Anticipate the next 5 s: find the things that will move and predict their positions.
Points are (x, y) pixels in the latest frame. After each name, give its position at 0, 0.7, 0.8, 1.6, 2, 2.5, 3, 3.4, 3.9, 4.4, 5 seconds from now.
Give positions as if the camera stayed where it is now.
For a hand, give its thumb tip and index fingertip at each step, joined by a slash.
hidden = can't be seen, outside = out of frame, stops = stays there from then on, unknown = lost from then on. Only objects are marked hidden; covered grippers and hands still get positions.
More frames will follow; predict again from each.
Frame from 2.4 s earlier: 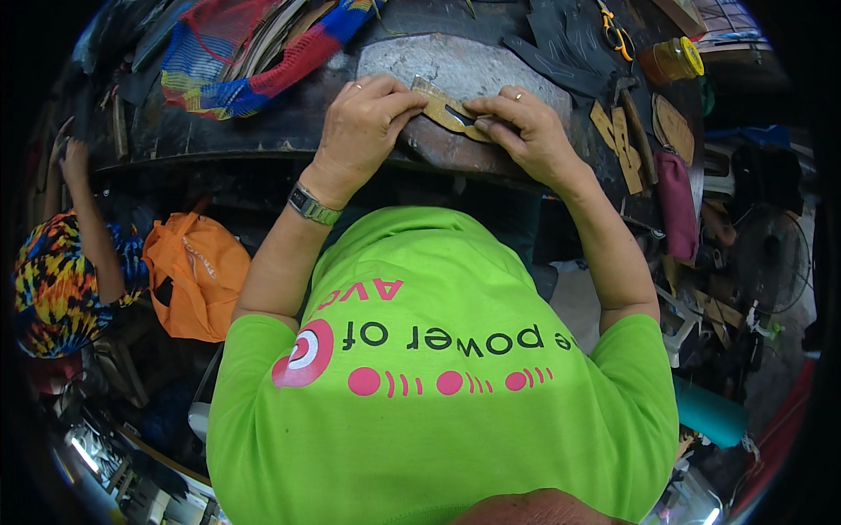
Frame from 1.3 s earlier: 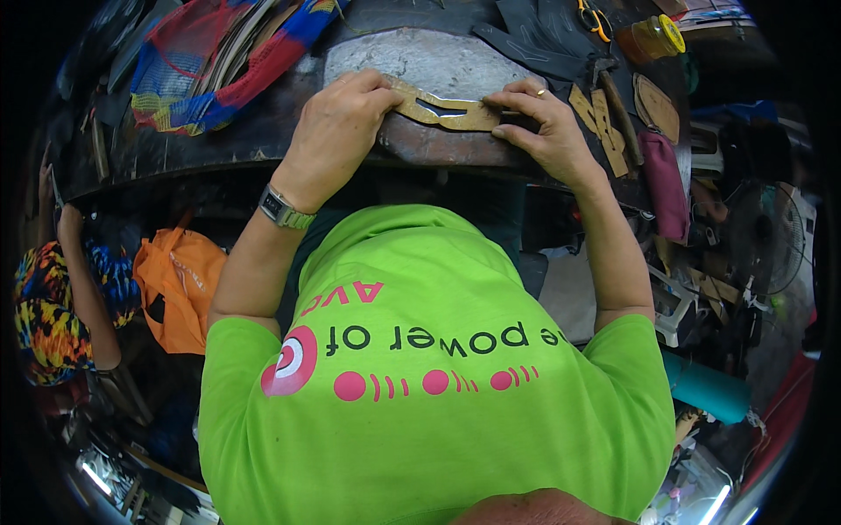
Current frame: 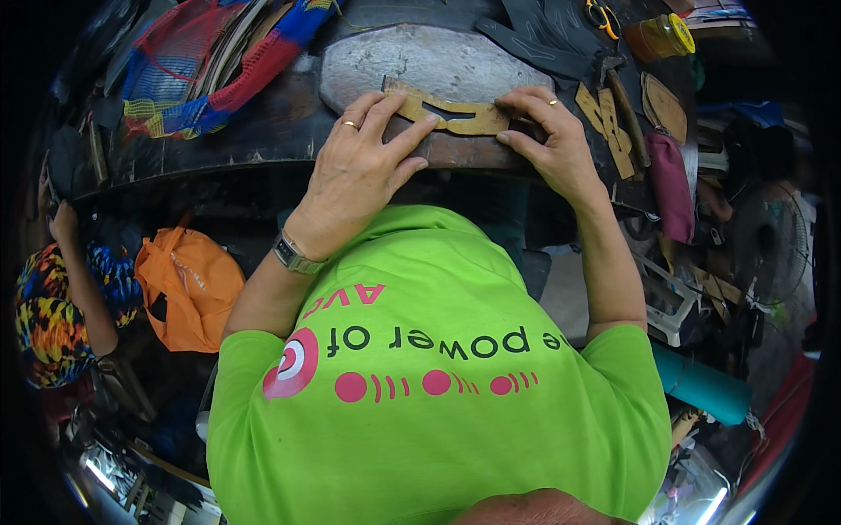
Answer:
tan slotted cardboard template: (447, 114) (447, 113) (448, 114) (584, 148) stops
glossy tan slotted cardboard template: (614, 133) (614, 133) (614, 133) (614, 133) (614, 133) (613, 119) (622, 118) (541, 102) (430, 112) (430, 112) (448, 117)
curved black leather strip: (449, 114) (447, 116) (448, 116) (433, 124) (433, 125) (434, 126) (435, 126) (445, 125) (436, 115) (435, 115) (449, 119)
left hand: (413, 162)/(430, 122) (411, 165)/(427, 119) (408, 164)/(423, 116) (393, 163)/(393, 107) (394, 164)/(392, 108) (397, 164)/(395, 107) (390, 147)/(390, 107) (394, 122)/(390, 105) (391, 112)/(393, 86) (385, 111)/(388, 99) (408, 180)/(428, 119)
right hand: (503, 136)/(502, 100) (496, 136)/(493, 88) (496, 136)/(492, 97) (596, 174)/(600, 162) (610, 161)/(618, 144) (606, 144)/(621, 129) (620, 133)/(626, 126) (558, 115)/(554, 100) (464, 116)/(451, 101) (460, 119)/(449, 105) (490, 116)/(480, 93)

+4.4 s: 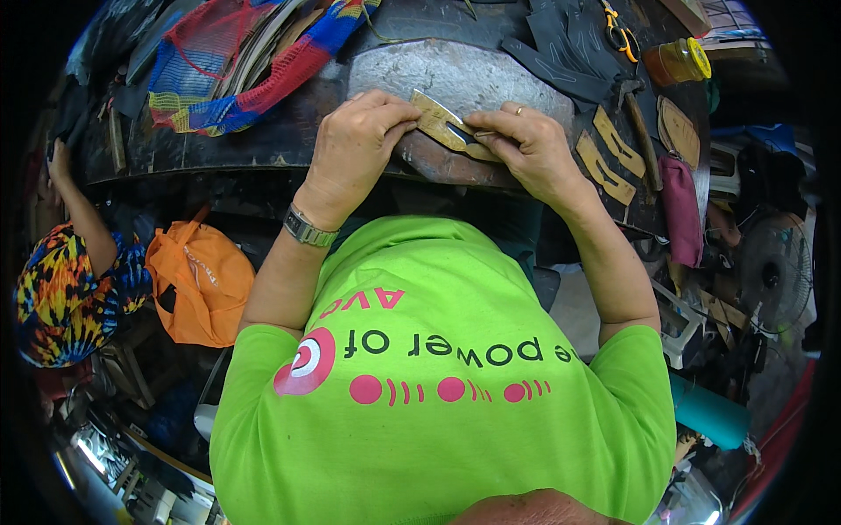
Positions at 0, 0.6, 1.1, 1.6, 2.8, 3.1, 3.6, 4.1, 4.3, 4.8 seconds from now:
glossy tan slotted cardboard template: (453, 129) (471, 135) (472, 137) (472, 138) (453, 128) (460, 132) (457, 131) (454, 131) (455, 133) (463, 135)
thin marking pen: hidden (506, 111) (525, 124) (567, 108) (471, 118) (506, 130) (472, 120) (485, 134) (486, 143) (512, 132)
left hand: (409, 124)/(412, 113) (427, 193)/(451, 135) (422, 209)/(477, 152) (425, 199)/(474, 146) stops
right hand: (481, 136)/(471, 121) (510, 134)/(501, 111) (525, 141)/(521, 127) (566, 118)/(558, 108) (482, 122)/(473, 109) (512, 130)/(508, 117) (488, 119)/(482, 109) (495, 140)/(486, 126) (499, 144)/(491, 132) (523, 130)/(519, 121)

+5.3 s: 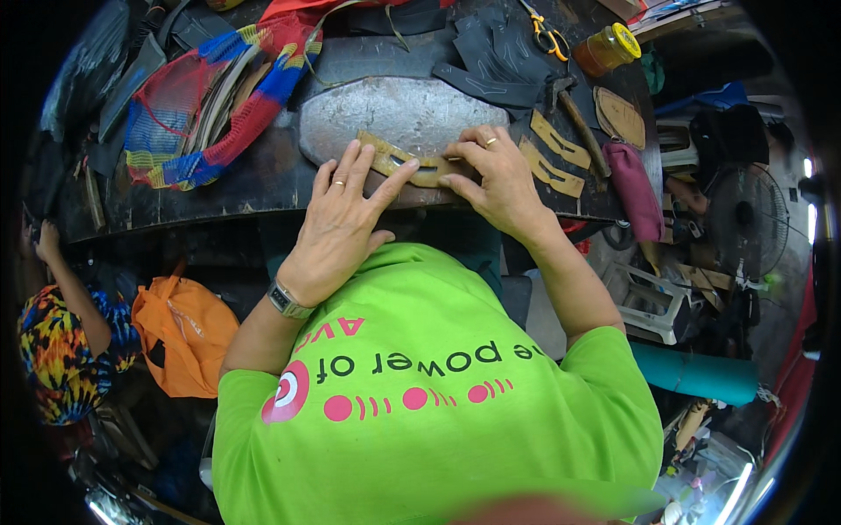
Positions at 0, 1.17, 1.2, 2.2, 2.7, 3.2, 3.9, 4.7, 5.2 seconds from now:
glossy tan slotted cardboard template: (409, 163) (554, 74) (560, 76) (420, 141) (400, 147) (402, 149) stops
curved black leather strip: (411, 165) (378, 62) (378, 62) (378, 62) (378, 62) (378, 62) hidden hidden hidden
curved black leather strip: (398, 18) (418, 11) (420, 7) (388, 153) (398, 150) (400, 152) (405, 152) stops
left hand: (385, 230)/(415, 163) (397, 26)/(389, 14) (403, 20)/(394, 8) (355, 153)/(351, 132) (357, 147)/(355, 131) (361, 150)/(361, 132) (377, 194)/(379, 143) (385, 211)/(409, 162) (384, 216)/(410, 164)
right hand: (448, 176)/(449, 149) (564, 105)/(565, 98) (569, 106)/(570, 98) (455, 142)/(441, 128) (438, 148)/(425, 134) (437, 148)/(425, 136) (459, 148)/(455, 135) stops

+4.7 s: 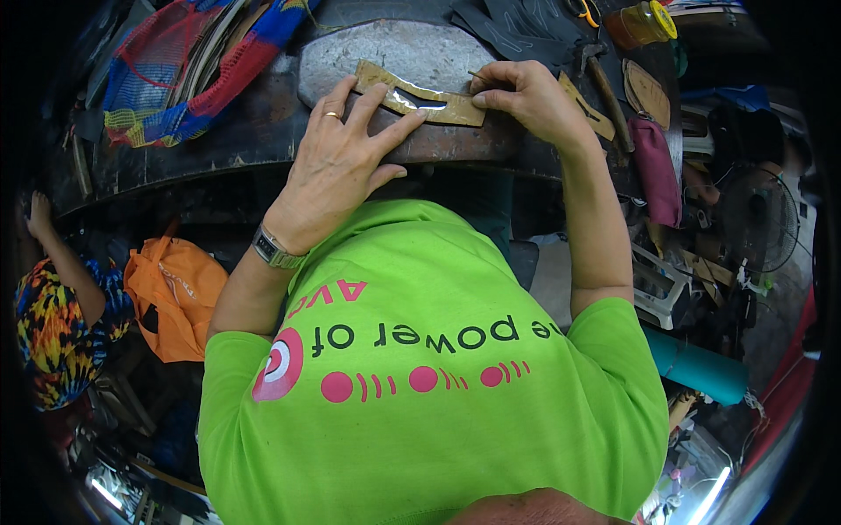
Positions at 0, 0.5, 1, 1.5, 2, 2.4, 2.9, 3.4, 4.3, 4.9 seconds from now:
thin marking pen: (477, 75) (479, 78) (479, 77) (475, 79) (485, 70) (438, 73) (424, 75) (422, 84) (430, 80) (426, 88)
left hand: (392, 166)/(423, 113) (391, 171)/(424, 115) (386, 175)/(427, 115) (393, 182)/(441, 116) stops
right hand: (476, 101)/(472, 88) (479, 102)/(474, 87) (480, 104)/(475, 88) (475, 102)/(474, 82) (488, 68)/(481, 63) (457, 68)/(440, 57) (443, 77)/(427, 66) (437, 87)/(422, 75) (447, 74)/(438, 65) (441, 89)/(428, 78)

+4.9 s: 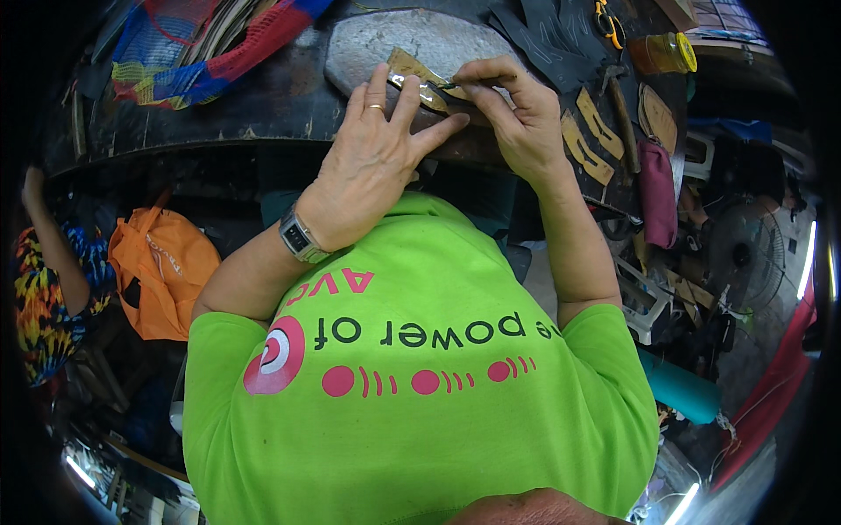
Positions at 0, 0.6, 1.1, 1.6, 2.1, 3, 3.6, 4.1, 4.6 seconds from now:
glossy tan slotted cardboard template: (438, 91) (443, 93) (448, 95) (452, 95) (503, 53) (437, 68) (498, 36) (425, 90) (420, 92)
curved black leather strip: (443, 96) (445, 96) (449, 98) (453, 108) outside stops
curved black leather strip: hidden hidden hidden outside outside outside (450, 104) (413, 103) (421, 95)
thin marking pen: (457, 84) (493, 99) hidden hidden hidden hidden hidden hidden hidden
left hand: (411, 155)/(463, 115) (411, 162)/(465, 114) (407, 168)/(465, 113) (410, 140)/(435, 75) outside outside (406, 112)/(423, 84) (367, 88)/(369, 72) (365, 87)/(371, 74)
right hand: (472, 88)/(460, 75) (504, 95)/(496, 87) (533, 88)/(518, 75) (489, 113)/(496, 99) (531, 77)/(535, 70) (472, 92)/(481, 76) (527, 66)/(527, 50) (469, 96)/(459, 78) (462, 98)/(452, 83)

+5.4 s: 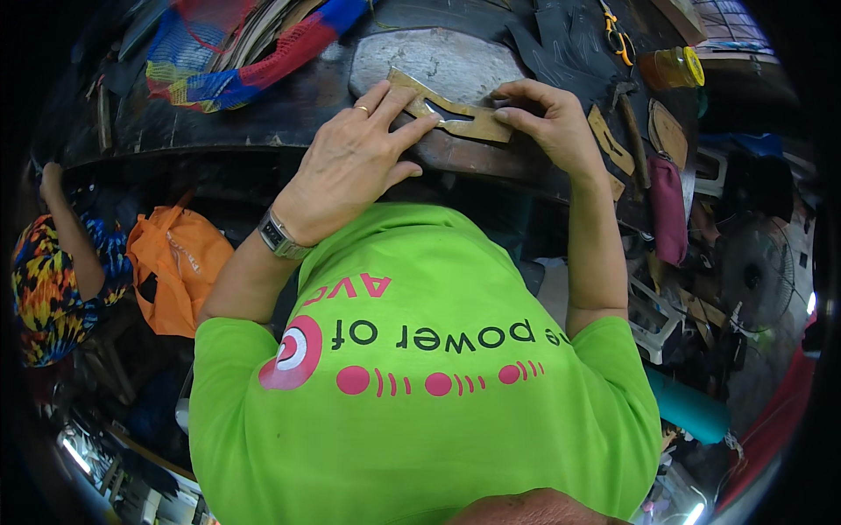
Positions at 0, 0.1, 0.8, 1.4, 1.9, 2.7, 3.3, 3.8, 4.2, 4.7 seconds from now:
glossy tan slotted cardboard template: (447, 112) (447, 112) (445, 112) (443, 110) (438, 107) (438, 104) (438, 107) (444, 109) (443, 110) (483, 79)
curved black leather strip: (448, 113) (448, 113) (447, 113) (445, 112) (442, 111) (443, 109) (443, 111) (448, 111) (443, 111) (445, 12)
thin marking pen: hidden hidden (511, 98) (468, 95) (451, 96) (451, 94) (469, 115) (490, 109) hidden hidden
left hand: (411, 165)/(434, 115) (410, 168)/(434, 115) (409, 192)/(464, 132) (414, 186)/(465, 130) (414, 172)/(461, 131) (414, 170)/(460, 131) (415, 168)/(462, 131) (415, 173)/(462, 129) (412, 186)/(460, 118) (418, 55)/(421, 34)
right hand: (492, 112)/(490, 94) (500, 113)/(499, 96) (510, 114)/(507, 103) (484, 98)/(474, 82) (467, 101)/(459, 89) (464, 98)/(460, 85) (482, 116)/(474, 102) (502, 107)/(498, 99) (501, 118)/(498, 97) (518, 115)/(520, 101)

